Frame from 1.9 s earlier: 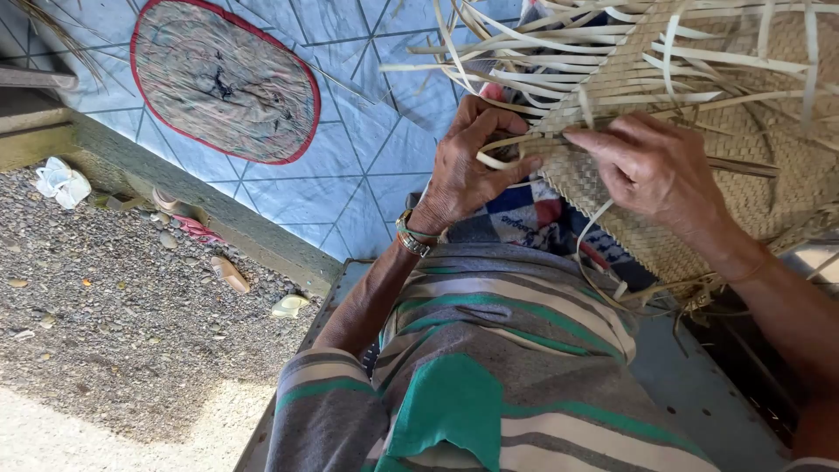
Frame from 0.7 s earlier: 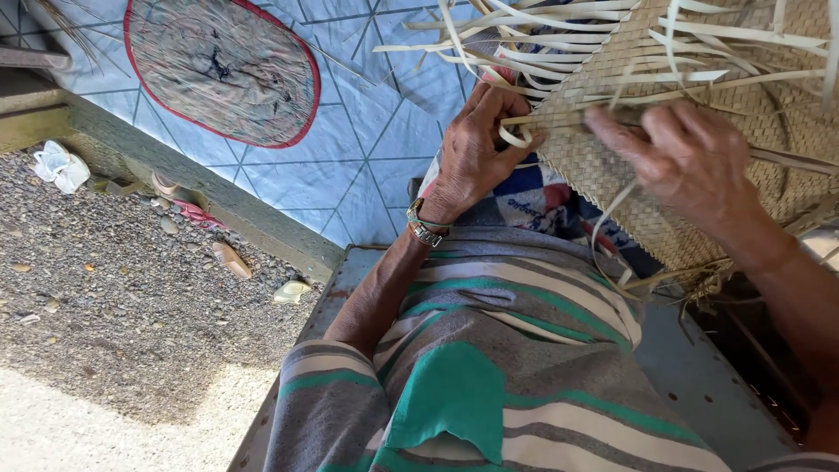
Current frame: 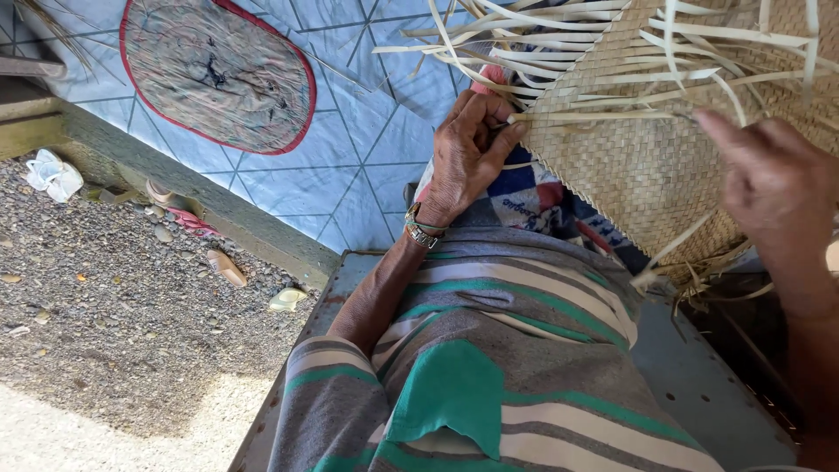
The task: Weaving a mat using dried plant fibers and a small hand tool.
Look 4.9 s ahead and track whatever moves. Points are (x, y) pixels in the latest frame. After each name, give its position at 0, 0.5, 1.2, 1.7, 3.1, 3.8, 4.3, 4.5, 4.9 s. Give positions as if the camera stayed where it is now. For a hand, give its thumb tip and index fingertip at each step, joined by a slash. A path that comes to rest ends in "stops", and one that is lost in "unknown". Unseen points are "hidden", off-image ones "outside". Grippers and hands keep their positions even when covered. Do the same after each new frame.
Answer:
woven straw mat with loose strips: (695, 115) (709, 124) (716, 119) (722, 118) (687, 108) (689, 112) (688, 114) (693, 115) (700, 103)
small metal weaving tool: (752, 163) (708, 151) (651, 171) (653, 173) (714, 131) (749, 142) (769, 145) (779, 149) (697, 136)
left hand: (523, 129)/(510, 122) (531, 135)/(539, 128) (528, 121)/(541, 123) (538, 136)/(543, 135) (504, 128)/(499, 120) (508, 126)/(503, 114) (515, 118)/(513, 121) (517, 116)/(519, 121) (517, 107)/(510, 97)
right hand: (741, 133)/(709, 105) (687, 153)/(685, 138) (542, 133)/(552, 123) (547, 116)/(552, 115) (585, 111)/(598, 101) (616, 112)/(630, 105) (632, 117)/(645, 105) (643, 118)/(650, 110) (652, 149)/(657, 145)

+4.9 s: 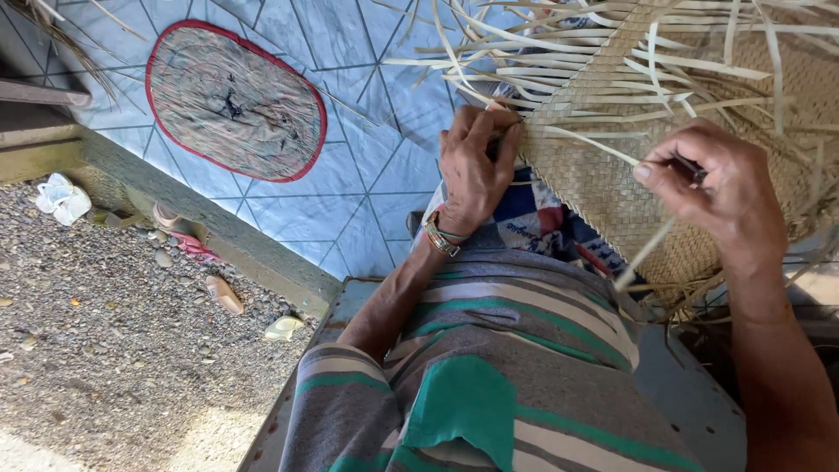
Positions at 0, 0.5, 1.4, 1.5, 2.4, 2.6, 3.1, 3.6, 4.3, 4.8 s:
woven straw mat with loose strips: (688, 134) (687, 131) (692, 142) (691, 142) (694, 146) (696, 146) (693, 150) (690, 143) stops
small metal weaving tool: (687, 164) (699, 162) (720, 159) (718, 156) (687, 148) (682, 151) (672, 158) (673, 166) (681, 180) (681, 182)
left hand: (520, 132)/(514, 123) (534, 129)/(526, 124) (539, 135)/(527, 128) (538, 133)/(527, 126) (532, 119)/(527, 123) (532, 126)/(536, 116) (549, 97)/(558, 85) (523, 131)/(523, 131) stops
right hand: (645, 174)/(650, 170) (559, 199)/(573, 182) (613, 140)/(607, 143) (613, 133)/(609, 145) (591, 124)/(577, 126) (585, 125)/(570, 126) (585, 128)/(567, 133) (571, 136)/(567, 132) stops

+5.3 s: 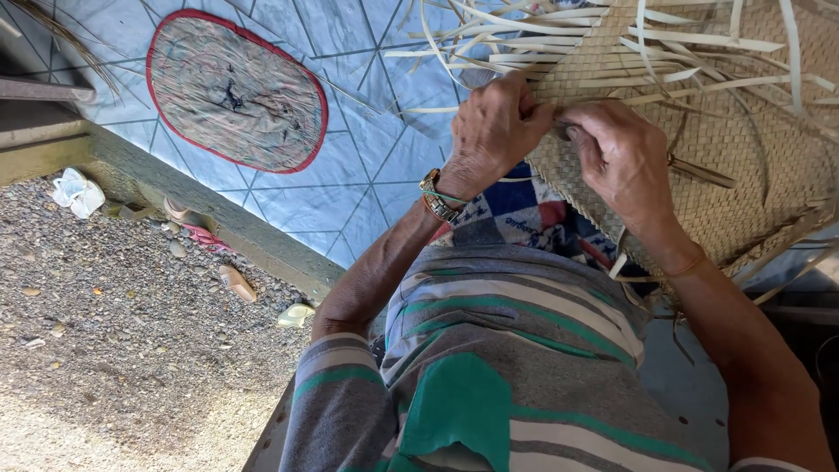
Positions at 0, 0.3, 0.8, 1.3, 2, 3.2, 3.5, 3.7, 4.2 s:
woven straw mat with loose strips: (688, 125) (690, 123) (691, 119) (694, 114) (692, 116) (703, 119) (704, 119) (706, 122) outside
small metal weaving tool: (678, 163) (685, 155) (698, 148) (715, 148) hidden (698, 169) (697, 168) (697, 170) hidden
left hand: (539, 110)/(517, 117) (538, 115)/(530, 106) (543, 122)/(535, 105) (543, 130)/(539, 102) (542, 134)/(538, 103) (510, 118)/(504, 124) (462, 114)/(471, 126) (408, 84)/(423, 103) (504, 109)/(502, 106)
right hand: (582, 132)/(565, 112) (589, 127)/(554, 117) (599, 131)/(562, 118) (616, 122)/(563, 118) (746, 126)/(685, 107) (607, 110)/(602, 103) (608, 112)/(606, 109) (606, 119)/(606, 113) (662, 232)/(653, 234)

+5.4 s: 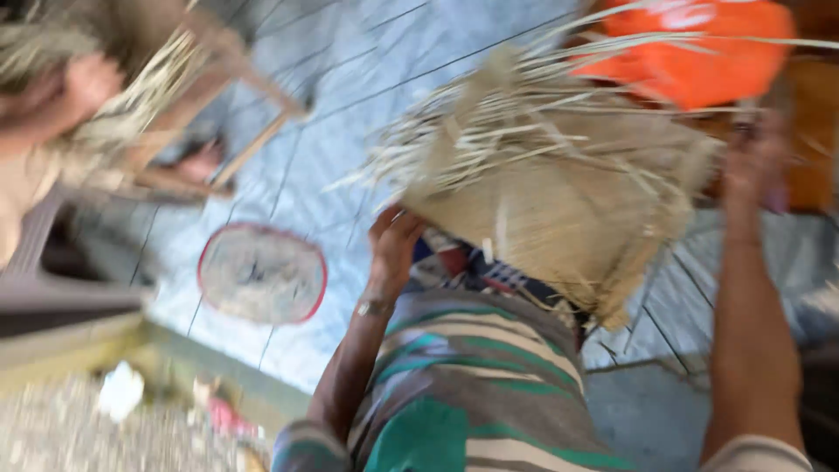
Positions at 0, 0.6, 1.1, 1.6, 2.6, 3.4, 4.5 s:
woven straw mat with loose strips: (557, 190) (508, 195) (464, 202) (464, 200) (513, 198) (551, 184) (523, 169)
small metal weaving tool: (745, 121) (647, 142) (647, 142) (647, 142) (647, 142) hidden hidden
left hand: (411, 214)/(400, 204) (397, 211)/(400, 202) (401, 229)/(396, 219) (385, 204)/(389, 205) (396, 190)/(403, 184) (405, 235)/(408, 228) (450, 434)/(475, 418)
right hand: (745, 135)/(752, 120) (458, 241)/(447, 221) (412, 210)/(402, 195) (407, 206)/(403, 197) (634, 237)/(643, 246) (687, 189)/(713, 156) unknown

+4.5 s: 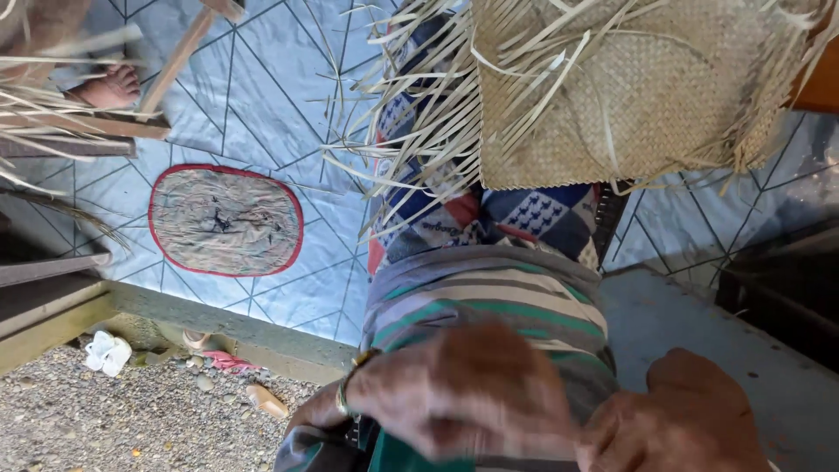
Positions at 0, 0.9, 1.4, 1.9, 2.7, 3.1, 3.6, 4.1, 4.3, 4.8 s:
woven straw mat with loose strips: (623, 79) (614, 81) (604, 83) (600, 81) (597, 84) (597, 85) (593, 87) (603, 80) (626, 58) (633, 61)
left hand: (503, 423)/(545, 415) (464, 182)/(462, 151) (463, 181)/(458, 147) (461, 180)/(458, 147) (462, 178)/(460, 145) (465, 179)/(461, 146) (463, 178)/(461, 144) (463, 181)/(461, 144) (464, 164)/(454, 128) (492, 170)/(478, 141)

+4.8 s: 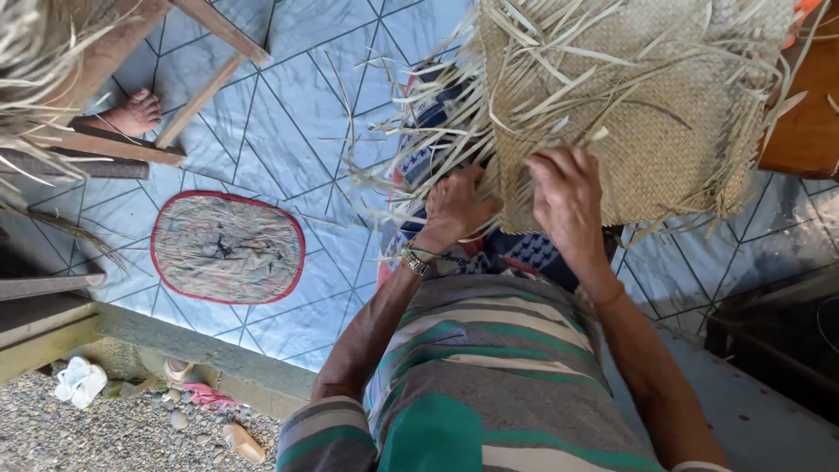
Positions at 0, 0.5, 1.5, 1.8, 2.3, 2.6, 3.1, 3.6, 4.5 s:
woven straw mat with loose strips: (623, 111) (629, 118) (623, 131) (621, 127) (616, 133) (616, 137) (624, 135) (632, 121) (631, 135)
left hand: (495, 201)/(483, 175) (507, 211)/(494, 177) (501, 210)/(486, 185) (500, 211)/(488, 184) (501, 208)/(487, 183) (502, 208)/(487, 184) (510, 200)/(500, 181) (527, 197)/(532, 182) (504, 209)/(514, 201)
right hand: (540, 174)/(527, 163) (539, 186)/(543, 179) (537, 171)/(545, 176) (527, 185)/(522, 175) (516, 197)/(521, 192) (512, 190)/(521, 191) (525, 185)/(531, 186) (565, 154)/(566, 147) (549, 155)/(559, 158)

